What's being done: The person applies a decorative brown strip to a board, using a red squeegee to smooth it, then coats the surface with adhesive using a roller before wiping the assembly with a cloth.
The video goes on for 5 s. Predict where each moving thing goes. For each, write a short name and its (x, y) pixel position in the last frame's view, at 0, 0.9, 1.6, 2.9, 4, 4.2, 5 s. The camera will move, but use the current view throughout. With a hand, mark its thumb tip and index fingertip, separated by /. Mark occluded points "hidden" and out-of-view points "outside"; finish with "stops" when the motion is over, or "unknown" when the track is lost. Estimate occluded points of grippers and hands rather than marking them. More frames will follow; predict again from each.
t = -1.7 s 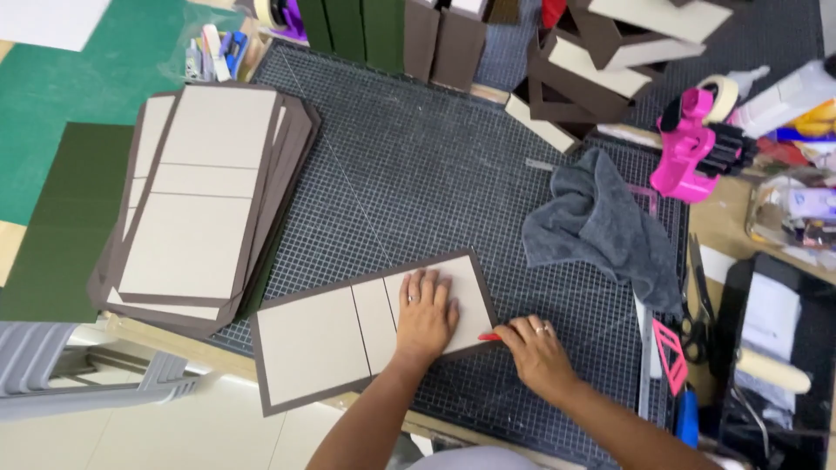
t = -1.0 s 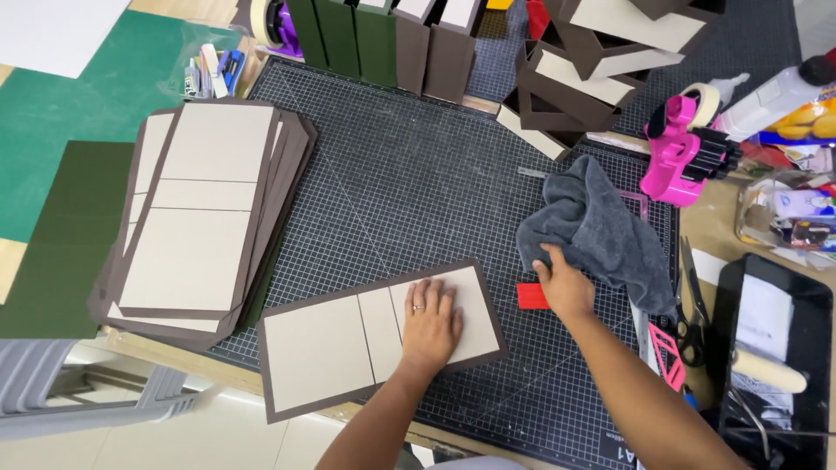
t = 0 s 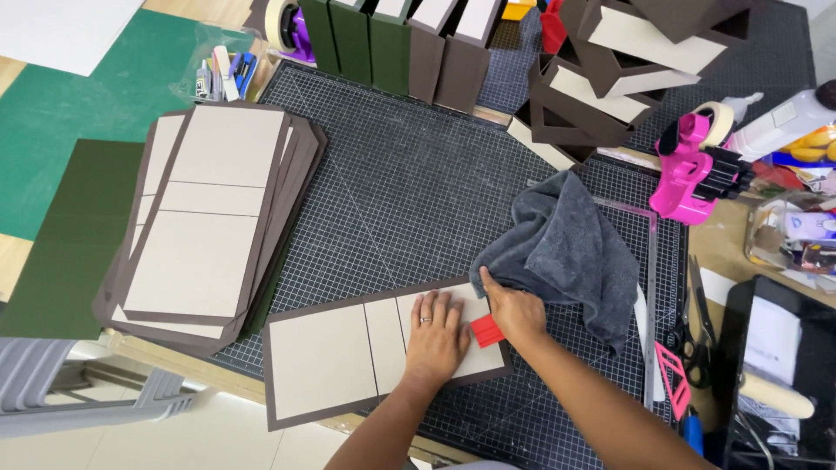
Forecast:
red plastic squeegee: (489, 330) (551, 255) (529, 274) (479, 277) stops
grey cloth: (562, 255) (575, 254) (595, 245) (550, 260) (589, 245) stops
right hand: (489, 292)/(481, 270) (552, 259)/(558, 239) (514, 284)/(540, 271) (491, 291)/(484, 278) (505, 292)/(488, 273) (499, 294)/(482, 279) (498, 298)/(484, 278)

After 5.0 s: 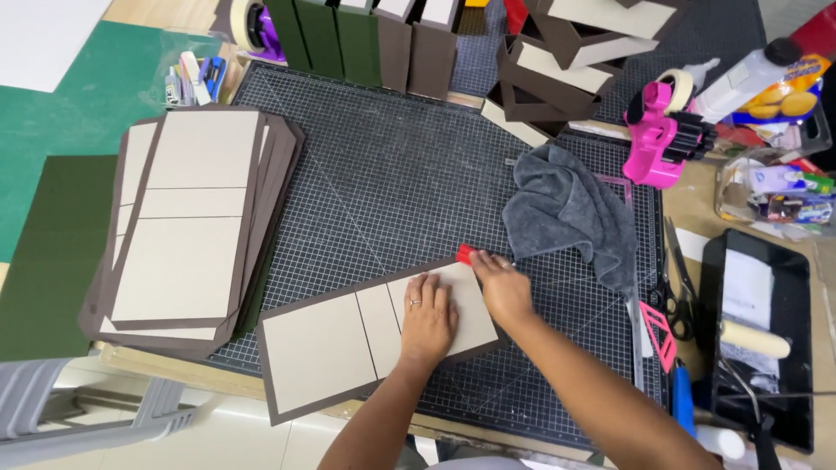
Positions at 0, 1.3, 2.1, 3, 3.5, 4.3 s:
brown-edged cream cover board: (380, 336) (381, 356) (364, 363) (406, 337) (206, 300) (349, 310)
red plastic squeegee: (466, 256) hidden (564, 313) stops
grey cloth: (570, 213) (570, 213) (498, 258) (550, 259) (557, 222) (557, 222)
left hand: (453, 306)/(447, 289) (486, 408)/(465, 328) (406, 376)/(404, 381) (346, 360)/(367, 337) (103, 344)/(109, 300) (281, 306)/(276, 269)
right hand: (486, 273)/(470, 256) (523, 280)/(526, 252) (552, 275)/(554, 271) (613, 227)/(624, 227) (520, 274)/(524, 246) (393, 324)/(388, 300)

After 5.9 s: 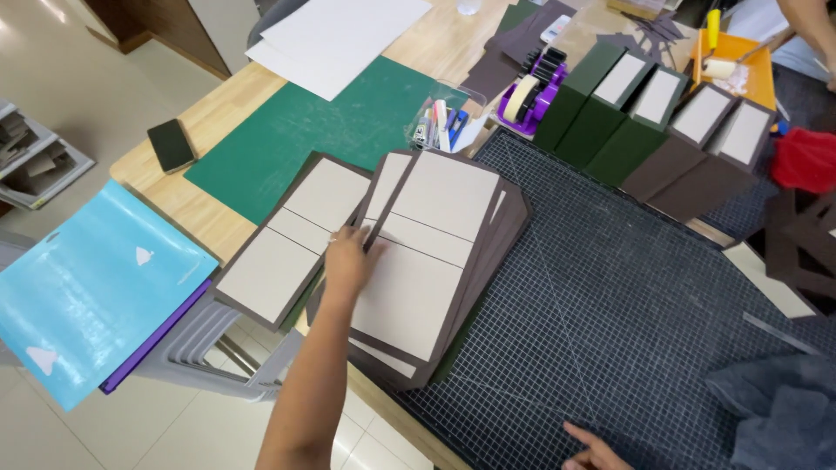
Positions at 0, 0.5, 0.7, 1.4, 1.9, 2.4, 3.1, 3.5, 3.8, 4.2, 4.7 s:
cream cover board with brown flaps: (421, 251) (451, 260) (430, 254) (486, 343) (600, 414) outside (708, 465) (698, 467) (685, 451) (719, 457) (721, 457)
left hand: (386, 242)/(368, 226) (402, 253)/(390, 256) (374, 243)/(374, 242) (427, 304)/(426, 289) (541, 349)/(535, 323) (683, 366)/(654, 332) (643, 418)/(600, 364) (609, 418)/(616, 397) (612, 411)/(600, 387) (668, 454)/(624, 397) (707, 425)/(699, 382)
right hand: (568, 468)/(570, 425) (580, 455)/(568, 428) (572, 441)/(560, 415) (578, 331)/(520, 338) (638, 374)/(641, 331) (724, 430)/(796, 384) outside/(736, 444) outside/(746, 457) outside outside (733, 460)/(782, 433)

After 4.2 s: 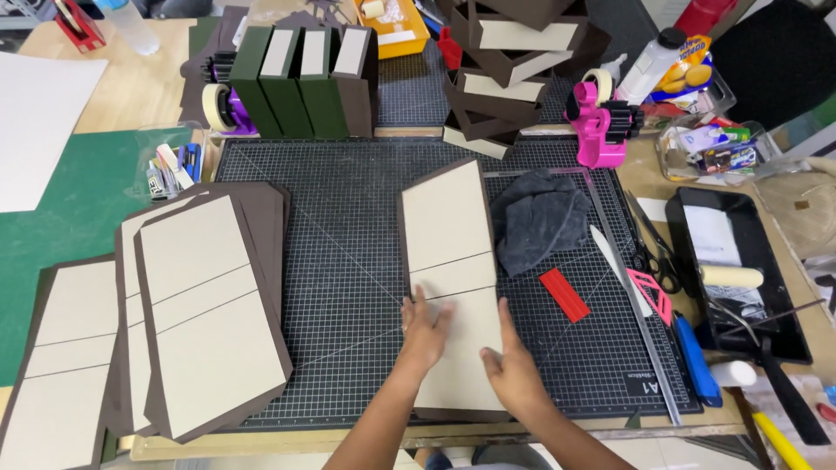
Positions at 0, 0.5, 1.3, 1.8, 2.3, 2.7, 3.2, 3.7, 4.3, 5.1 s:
cream cover board with brown flaps: (453, 283) (415, 284) (444, 302) (437, 312) (430, 329) (420, 331) (423, 336) (424, 323) (433, 312) (507, 194)
red plastic squeegee: (564, 295) (564, 295) (555, 292) (504, 193) (485, 230) (453, 279) (401, 387) (410, 365) (477, 347) (599, 362)
left hand: (448, 304)/(415, 287) (426, 269)/(417, 243) (474, 270)/(470, 261) (472, 274)/(468, 268) (447, 343)/(437, 325) (433, 347)/(429, 351) (407, 406)/(404, 410) (385, 456)/(389, 442) (400, 428)/(399, 403) outside/(365, 408)
right hand: (484, 351)/(506, 300) (479, 278)/(495, 239) (556, 308)/(568, 294) (520, 209)/(510, 175) (493, 250)/(489, 209) (464, 294)/(460, 251) (428, 402)/(409, 354) (430, 375)/(415, 326) (495, 365)/(490, 322) (522, 236)/(515, 193)

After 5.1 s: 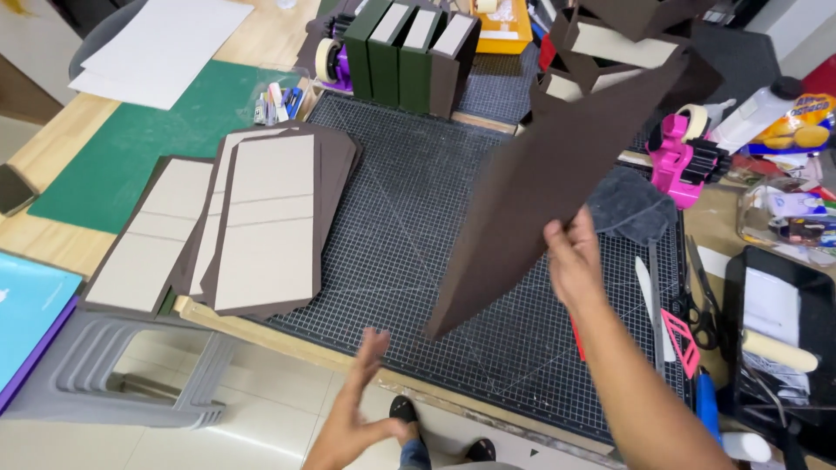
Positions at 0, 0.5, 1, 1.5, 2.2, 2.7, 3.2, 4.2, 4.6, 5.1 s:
cream cover board with brown flaps: (551, 183) (532, 276) (546, 277) (528, 285) (507, 297) (502, 304) (501, 300) (569, 299) (559, 302) (570, 292)
red plastic squeegee: (577, 339) (577, 339) (584, 324) (613, 228) (511, 292) (468, 318) (445, 336) (631, 355) stops
left hand: (403, 430)/(369, 327) (479, 338)/(475, 298) (561, 287)/(550, 273) (550, 282)/(544, 276) (503, 322)/(502, 317) (445, 343)/(440, 354) (419, 383)/(427, 368) outside/(591, 378) (566, 290)/(578, 268) (589, 278)/(577, 276)
right hand: (552, 223)/(560, 187) (492, 327)/(491, 261) (573, 341)/(594, 331) (626, 248)/(621, 215) (517, 315)/(521, 279) (482, 337)/(479, 299) (458, 354)/(455, 317) (586, 350)/(609, 304) (601, 364)/(611, 328) (620, 341)/(637, 311)

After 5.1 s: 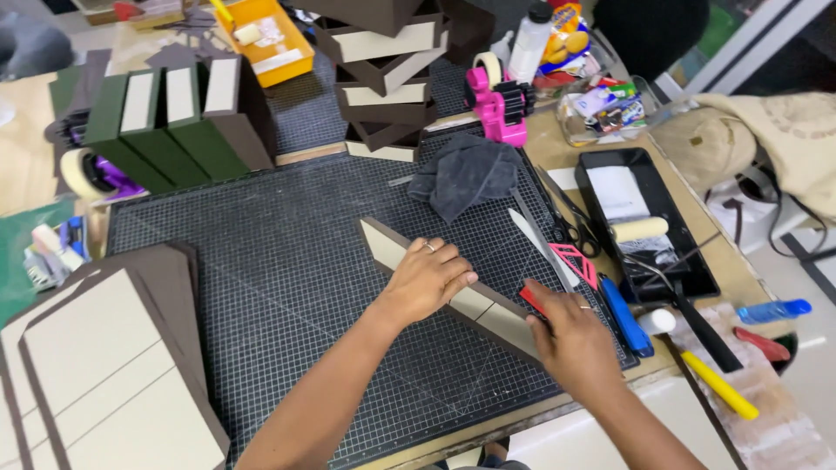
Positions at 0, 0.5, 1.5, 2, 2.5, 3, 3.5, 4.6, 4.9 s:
cream cover board with brown flaps: (466, 298) (468, 294) (487, 292) (488, 292) (489, 294) (489, 295) (485, 300) stops
glue roller with black handle: (639, 230) (639, 230) (642, 230) (624, 205) (640, 224) (642, 232) (631, 201) (575, 256) (590, 333)
left hand: (475, 275)/(465, 276) (443, 241)/(437, 247) (501, 283)/(493, 275) (501, 287)/(492, 282) (500, 289)/(490, 283) (499, 288)/(490, 284) (494, 295)/(485, 294) (494, 267)/(483, 277) (493, 270)/(483, 278)
right hand: (529, 321)/(528, 286) (529, 330)/(540, 292) (683, 325)/(682, 298) (662, 266)/(658, 241) (712, 269)/(700, 253) (712, 279)/(699, 264) (700, 248)/(689, 232) (777, 376)/(737, 327) (800, 448)/(740, 404)

